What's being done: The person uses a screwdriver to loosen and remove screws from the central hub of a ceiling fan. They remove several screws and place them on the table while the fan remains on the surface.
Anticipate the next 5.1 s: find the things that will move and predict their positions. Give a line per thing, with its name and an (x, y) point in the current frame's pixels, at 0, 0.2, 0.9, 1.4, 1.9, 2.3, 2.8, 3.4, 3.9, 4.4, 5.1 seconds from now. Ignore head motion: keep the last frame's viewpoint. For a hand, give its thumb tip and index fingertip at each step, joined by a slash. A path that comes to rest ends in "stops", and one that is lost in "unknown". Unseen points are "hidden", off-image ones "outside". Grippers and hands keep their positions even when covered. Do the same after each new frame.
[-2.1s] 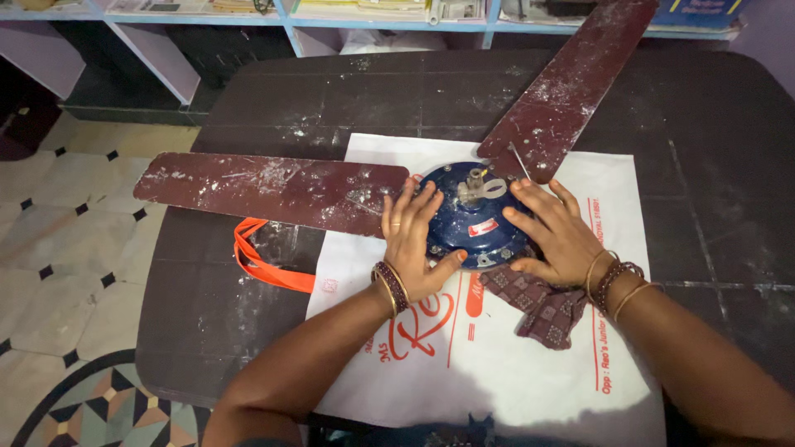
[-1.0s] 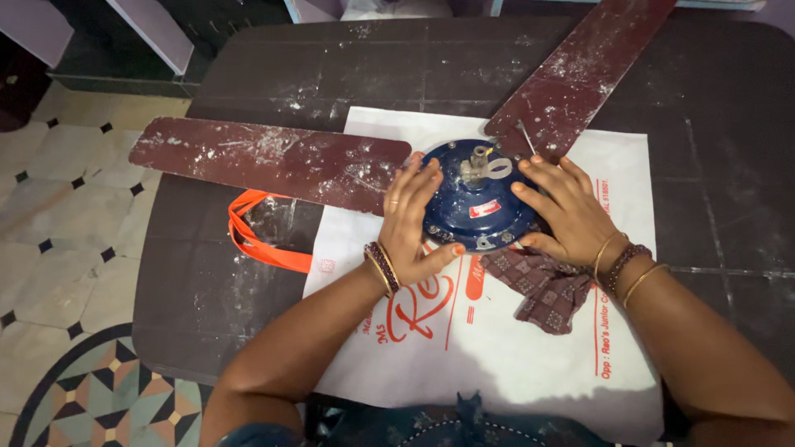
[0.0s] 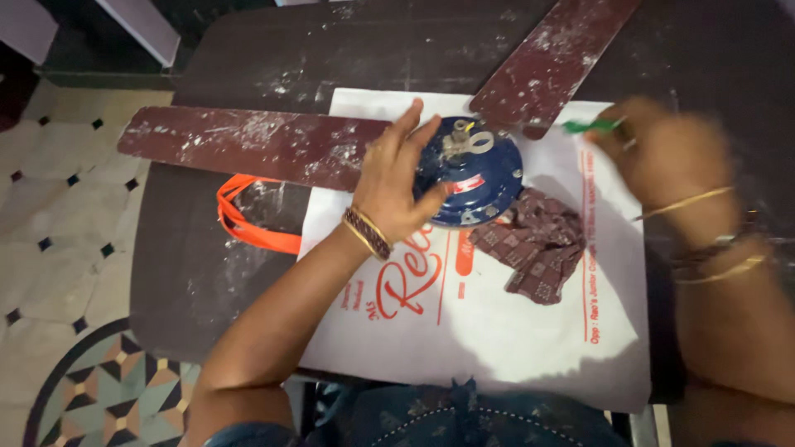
green-handled screwdriver: (576, 127) (602, 120) (476, 178) (466, 179) (447, 170) (444, 161) (430, 182) (440, 178) (435, 187) (430, 188) (423, 190)
left hand: (443, 189)/(430, 122) (414, 166)/(424, 136) (401, 204)/(420, 158) (415, 211)/(419, 200) (420, 208)/(426, 196) (426, 207)/(428, 197) (434, 205)/(432, 197) (428, 209)/(432, 200) (432, 215)/(437, 204) (426, 220)/(430, 211) (416, 239)/(416, 147)
right hand: (585, 141)/(607, 124) (609, 104)/(634, 98) (498, 174)/(506, 155) (490, 168)/(499, 152) (496, 84)/(480, 128) (496, 88)/(468, 119) (480, 118)/(464, 160) (468, 130)/(454, 165) (478, 103)/(468, 157) (460, 161)/(463, 202) (461, 113)/(461, 165)

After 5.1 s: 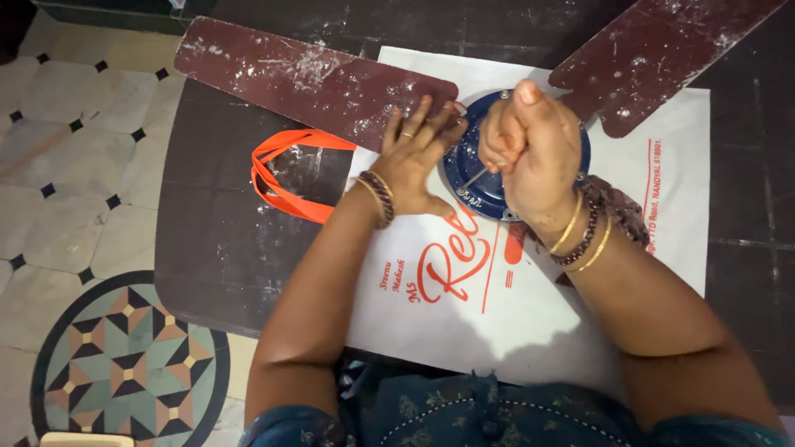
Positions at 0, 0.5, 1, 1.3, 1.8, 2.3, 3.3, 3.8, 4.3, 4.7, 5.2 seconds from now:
ceiling fan with blue hub and maroon blades: (509, 154) (511, 150) (513, 136) (515, 134) (513, 133) (512, 133) (502, 140) stops
green-handled screwdriver: (489, 168) (493, 157) (532, 147) (530, 145) (528, 145) (526, 145) (568, 174) (563, 175) (565, 164) (551, 178) (551, 162)
left hand: (453, 218)/(462, 120) (476, 218)/(469, 115) (498, 209)/(490, 113) (504, 208)/(490, 113) (502, 211)/(495, 115) (503, 208)/(491, 115) (528, 216)/(511, 146) (530, 213)/(514, 146) (527, 215)/(518, 153) (523, 218)/(518, 172) (510, 205)/(514, 202)
right hand: (538, 83)/(525, 143) (535, 58)/(533, 129) (648, 42)/(596, 128) (629, 45)/(585, 125) (573, 61)/(563, 137) (590, 57)/(567, 119) (648, 100)/(629, 159) (659, 117)/(631, 172) (632, 103)/(590, 149) (605, 118)/(585, 163) (554, 140)/(580, 116)

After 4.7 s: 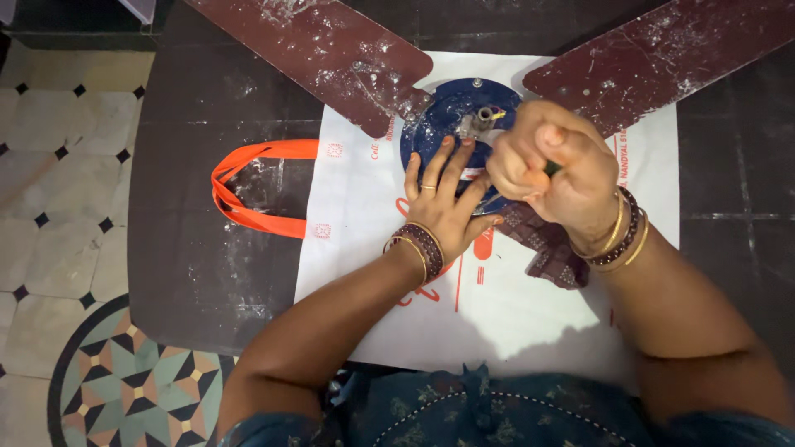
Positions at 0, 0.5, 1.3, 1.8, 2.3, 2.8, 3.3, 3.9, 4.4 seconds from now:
green-handled screwdriver: (515, 186) (514, 170) (495, 175) (494, 176) (488, 176) (494, 179) (501, 174) (510, 163) (508, 177)
left hand: (500, 220)/(490, 175) (485, 210)/(488, 207) (474, 204)/(475, 194) (477, 210)/(476, 198) (476, 208)/(478, 201) (478, 213)/(481, 198) (479, 205)/(479, 195) (480, 202)/(476, 195) (482, 205)/(473, 200)
right hand: (560, 123)/(549, 167) (513, 148)/(537, 121) (480, 198)/(493, 138) (479, 197)/(492, 134) (495, 192)/(475, 138) (504, 202)/(488, 143) (512, 182)/(500, 128) (497, 165)/(506, 104) (496, 196)/(502, 137)

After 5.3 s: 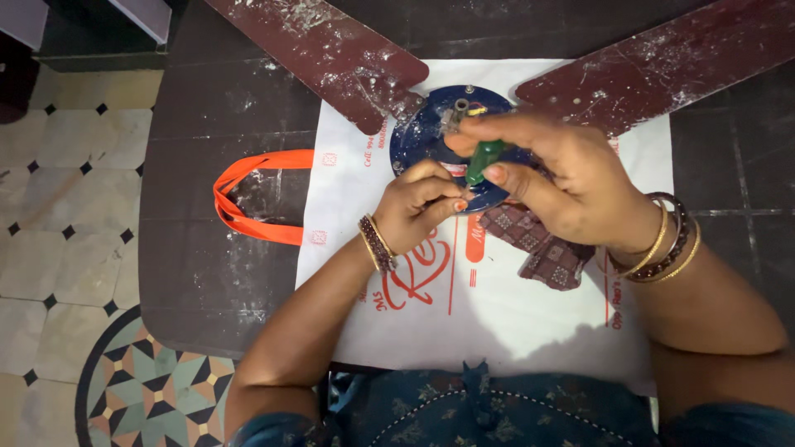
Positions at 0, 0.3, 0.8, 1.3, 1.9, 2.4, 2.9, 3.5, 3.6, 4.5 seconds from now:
green-handled screwdriver: (478, 168) (480, 164) (481, 164) (485, 164) (575, 129) (549, 148) (556, 138) (544, 144) stops
left hand: (459, 204)/(464, 195) (463, 204)/(461, 194) (458, 199)/(467, 183) (466, 209)/(462, 182) (417, 223)/(412, 219) (440, 227)/(447, 217) (398, 193)/(390, 193) (472, 227)/(491, 196) stops
right hand: (491, 175)/(477, 123) (479, 177)/(470, 126) (483, 175)/(475, 125) (520, 155)/(505, 105) (586, 117)/(618, 82) (557, 147)/(577, 109) (564, 139)/(591, 113) (543, 138)/(575, 110) stops

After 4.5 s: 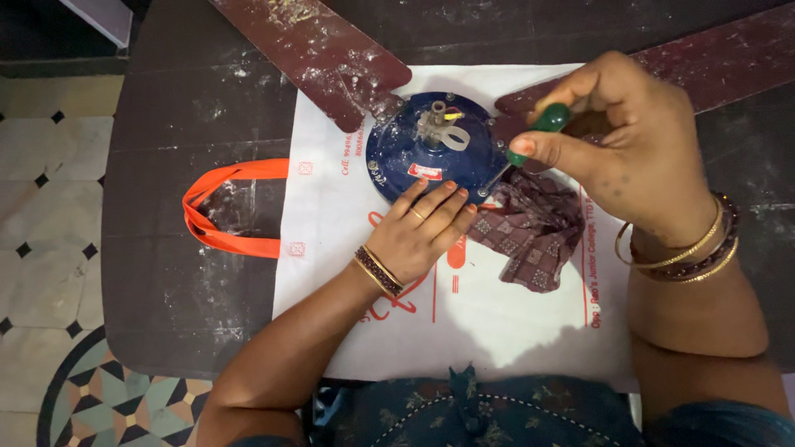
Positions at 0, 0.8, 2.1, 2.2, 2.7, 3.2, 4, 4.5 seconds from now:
green-handled screwdriver: (519, 153) (514, 159) (496, 168) (485, 184) (480, 195) (488, 183) (493, 174) (518, 170)
left hand: (453, 234)/(470, 206) (451, 236)/(469, 212) (443, 231)/(453, 212) (447, 232)/(455, 213) (446, 230)/(453, 216) (444, 228)/(452, 206) (441, 223)/(450, 201) (441, 222)/(451, 196)
right hand: (523, 143)/(553, 117) (479, 151)/(510, 145) (552, 82)/(535, 148) (546, 93)/(539, 173) (535, 132)/(549, 182) (554, 107)/(530, 155) (554, 73)/(542, 146) (622, 74)/(580, 138)

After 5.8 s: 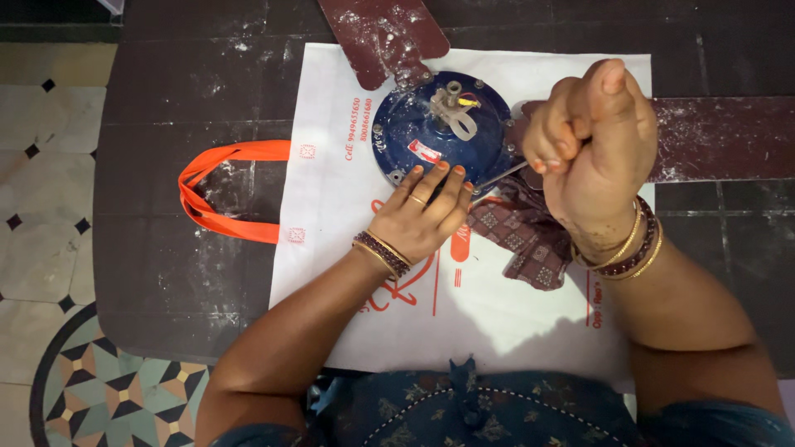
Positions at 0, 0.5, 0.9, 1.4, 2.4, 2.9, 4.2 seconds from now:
green-handled screwdriver: (525, 164) (513, 170) (501, 179) (514, 169) (526, 146) (524, 149) (557, 109)
right hand: (633, 71)/(588, 139) (587, 77)/(574, 145) (565, 115)/(565, 161) (590, 78)/(579, 132) (537, 136)/(552, 107) (534, 133)/(556, 93) (550, 79)/(560, 94)

